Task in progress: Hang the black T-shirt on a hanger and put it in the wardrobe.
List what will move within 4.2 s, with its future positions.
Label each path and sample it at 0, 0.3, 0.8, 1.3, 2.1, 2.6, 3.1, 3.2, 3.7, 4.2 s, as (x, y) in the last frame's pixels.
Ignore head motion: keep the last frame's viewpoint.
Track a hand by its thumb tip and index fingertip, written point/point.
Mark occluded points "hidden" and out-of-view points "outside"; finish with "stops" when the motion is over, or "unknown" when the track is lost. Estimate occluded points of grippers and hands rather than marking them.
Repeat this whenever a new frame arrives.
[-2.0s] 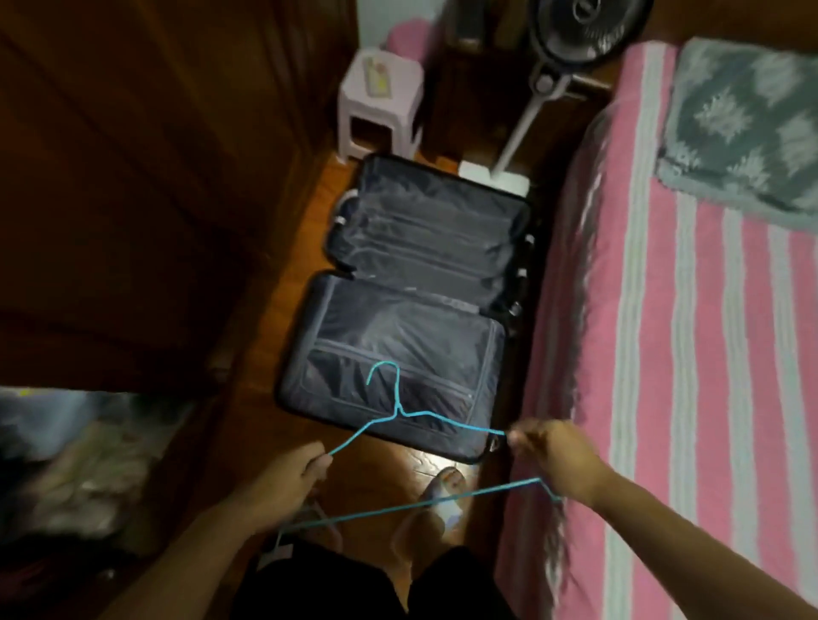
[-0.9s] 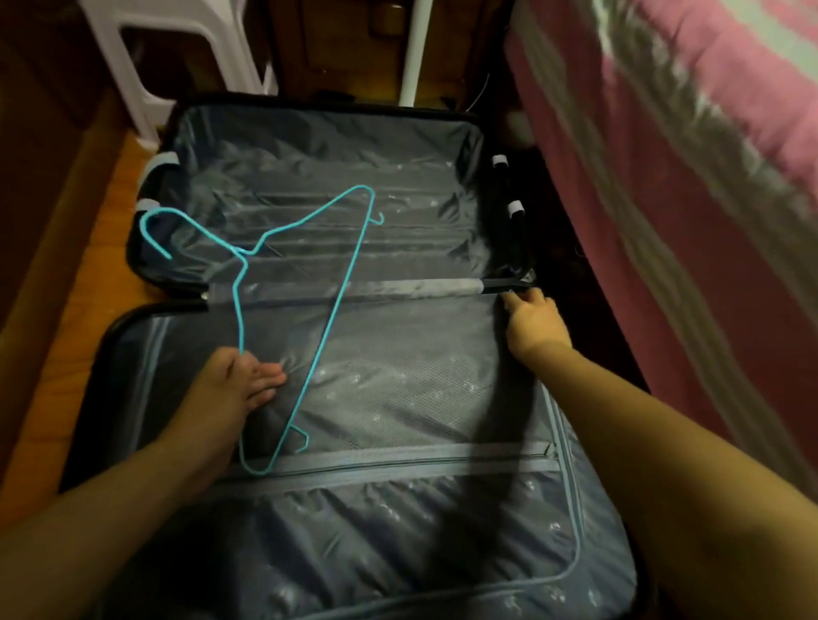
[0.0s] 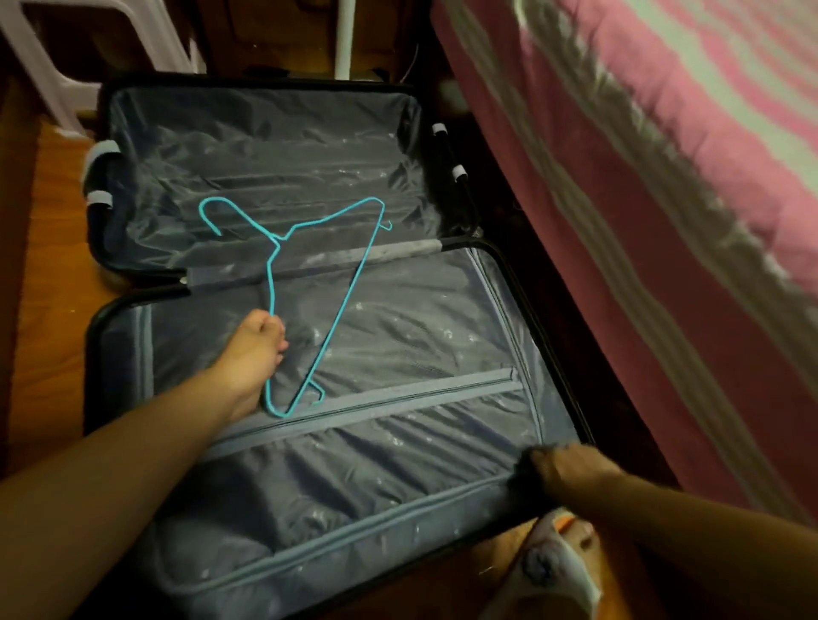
light blue wire hanger: (304, 271) (186, 244) outside outside outside outside (31, 133) (164, 178) (444, 269) (546, 225)
gray zippered suitcase divider flap: (343, 403) (354, 400) (365, 399) (386, 382) (364, 390) (320, 204) (297, 231) (290, 232) (311, 224) (311, 224)
left hand: (277, 323)/(286, 330) (143, 285)/(149, 302) outside outside outside outside outside/(37, 242) (96, 252)/(126, 265) (297, 310)/(301, 276) (457, 372)/(474, 317)
right hand: (549, 468)/(542, 456) (390, 535)/(401, 528) (157, 586)/(136, 607) (137, 403)/(141, 390) (301, 507)/(239, 448) (284, 25)/(289, 32) (345, 271)/(339, 245) (364, 252)/(366, 202) (458, 224)/(469, 247) (576, 181)/(564, 199)

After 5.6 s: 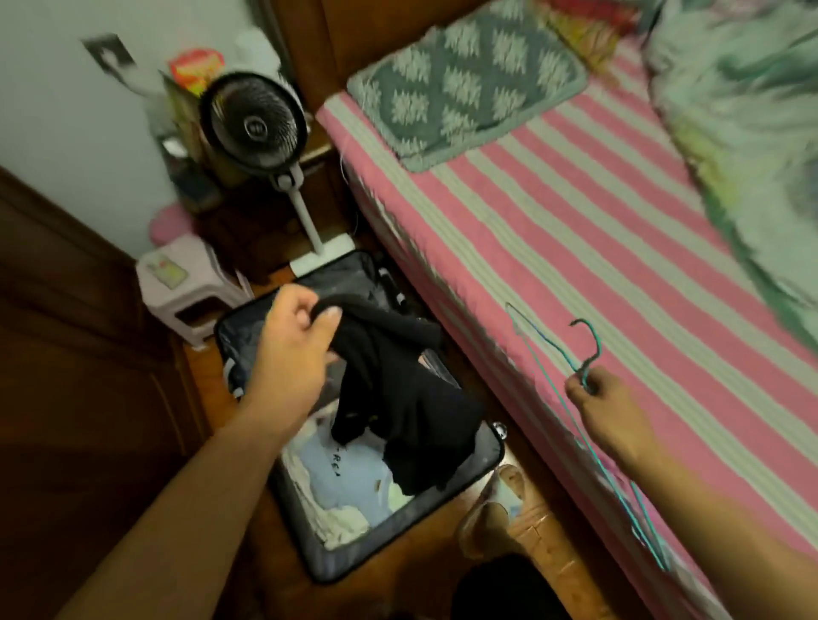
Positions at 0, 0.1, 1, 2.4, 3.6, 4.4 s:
light blue wire hanger: (583, 407) (603, 398) outside outside (717, 180) outside
plain black T-shirt with small logo: (403, 390) (405, 367) (782, 217) (694, 256) (678, 357) (794, 317)
left hand: (336, 305)/(324, 317) (352, 229)/(335, 237) (505, 285)/(495, 315) (580, 267)/(593, 244) (737, 199)/(697, 158) (676, 174)/(793, 140)
right hand: (568, 382)/(573, 397) (571, 375)/(587, 381) outside outside (677, 212)/(714, 198) outside

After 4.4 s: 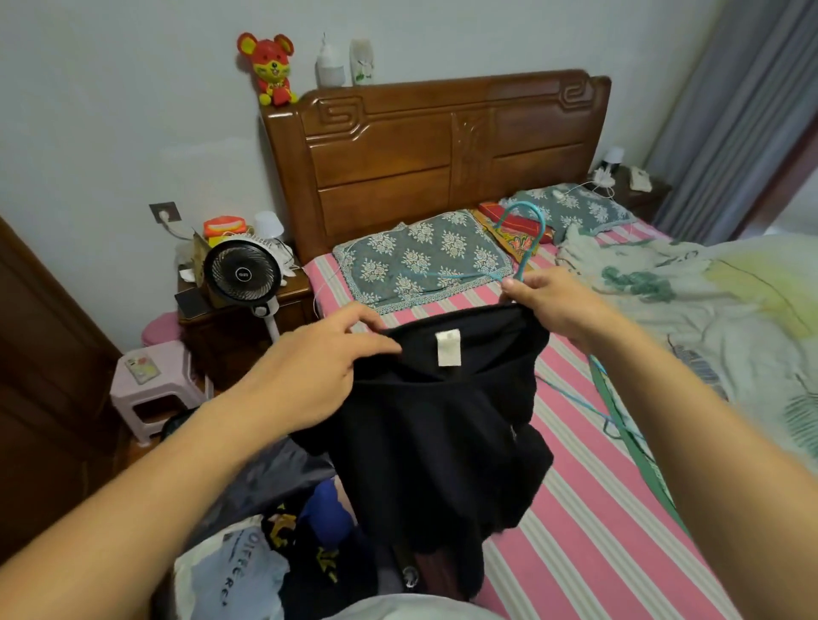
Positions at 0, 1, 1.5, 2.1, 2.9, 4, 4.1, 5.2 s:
light blue wire hanger: (524, 294) (499, 400) (547, 328) (306, 345) outside hidden hidden hidden
plain black T-shirt with small logo: (441, 441) (412, 448) (422, 417) (259, 519) outside hidden hidden outside
left hand: (343, 353)/(400, 344) (400, 371)/(440, 332) (471, 286)/(475, 253) (283, 334)/(279, 346) outside unknown
right hand: (498, 280)/(502, 309) (495, 384)/(493, 413) (534, 277)/(510, 306) (352, 484)/(325, 443) (13, 546)/(74, 506) outside outside unknown

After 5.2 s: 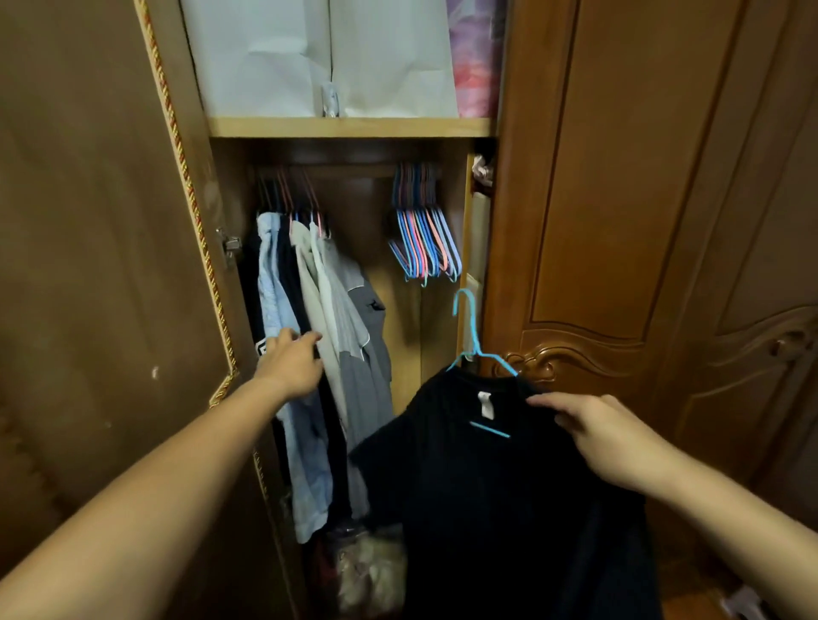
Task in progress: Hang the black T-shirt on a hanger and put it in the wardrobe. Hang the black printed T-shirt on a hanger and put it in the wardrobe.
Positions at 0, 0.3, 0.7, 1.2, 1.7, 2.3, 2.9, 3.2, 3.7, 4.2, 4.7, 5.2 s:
light blue wire hanger: (481, 368) (468, 332) (373, 205) (357, 202) (314, 196) (314, 196) (314, 196) hidden hidden hidden hidden hidden
light blue wire hanger: hidden hidden hidden hidden hidden hidden (380, 231) (430, 338) outside outside outside outside
plain black T-shirt with small logo: (511, 511) (515, 474) (396, 317) (373, 300) (363, 318) (355, 314) (355, 314) (355, 314) hidden hidden hidden hidden
left hand: (320, 359)/(317, 332) (303, 341)/(299, 309) (256, 244)/(252, 220) (256, 250)/(245, 242) (263, 261)/(254, 260) (258, 260)/(249, 267) (309, 284)/(309, 291) (408, 370)/(414, 364) outside outside outside outside
right hand: (562, 419)/(521, 397) (520, 394)/(481, 357) (407, 264)/(390, 251) (377, 238)/(370, 231) (331, 266)/(330, 234) (408, 247)/(404, 233) (398, 259)/(398, 257) (460, 396)/(456, 401) outside outside outside outside

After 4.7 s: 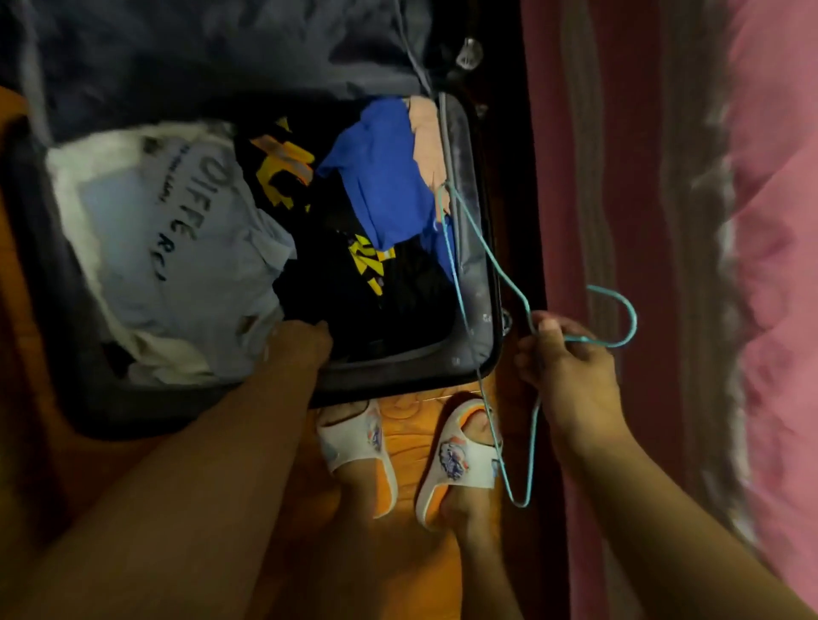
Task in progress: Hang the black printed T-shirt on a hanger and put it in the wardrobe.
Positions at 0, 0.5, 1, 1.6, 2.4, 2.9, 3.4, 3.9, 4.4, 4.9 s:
light blue wire hanger: (509, 343) (511, 361) (480, 417) hidden hidden hidden hidden outside outside hidden
black T-shirt with yellow print: (311, 236) (312, 247) (262, 245) hidden hidden hidden outside outside outside hidden
left hand: (327, 326)/(302, 319) (310, 360)/(311, 355) (272, 432)/(286, 426) unknown
right hand: (545, 318)/(524, 315) (547, 332)/(523, 336) (527, 381)/(500, 384) unknown

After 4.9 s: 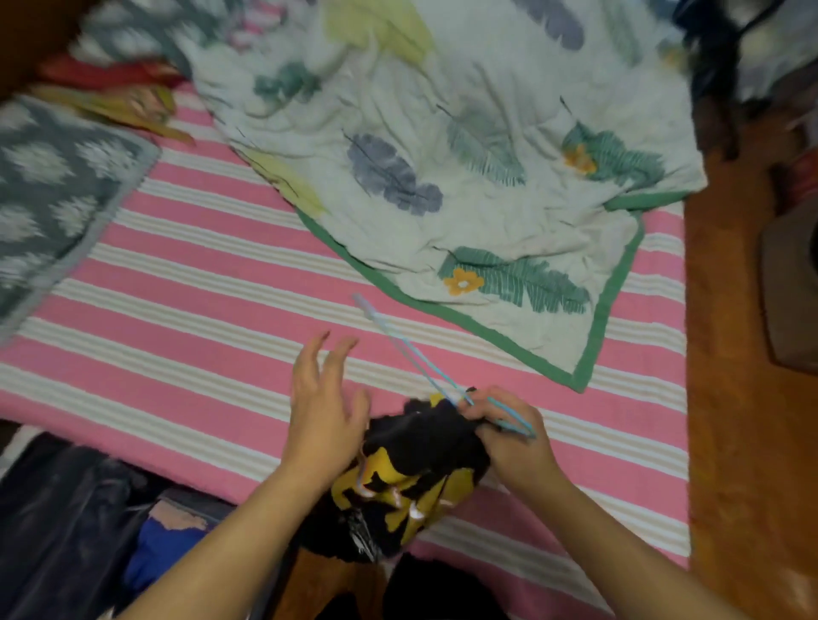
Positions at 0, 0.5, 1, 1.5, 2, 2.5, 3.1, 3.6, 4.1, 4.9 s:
light blue wire hanger: (454, 390) (207, 273) (473, 139) (278, 399) (587, 329) (477, 375) (408, 499) (253, 511) outside hidden
black T-shirt with yellow print: (403, 476) outside (162, 519) (304, 556) (366, 589) (311, 538) (340, 563) outside outside hidden
left hand: (362, 387)/(365, 345) (202, 515)/(151, 530) outside (291, 437)/(282, 390) outside (137, 471)/(175, 389) (294, 488)/(320, 392) (23, 538)/outside outside unknown
right hand: (490, 418)/(464, 416) (257, 319)/(196, 347) (479, 140)/(457, 133) (296, 436)/(276, 434) (548, 315)/(533, 305) (477, 397)/(455, 394) (395, 494)/(394, 495) (231, 428)/(233, 451) outside/(106, 606) unknown

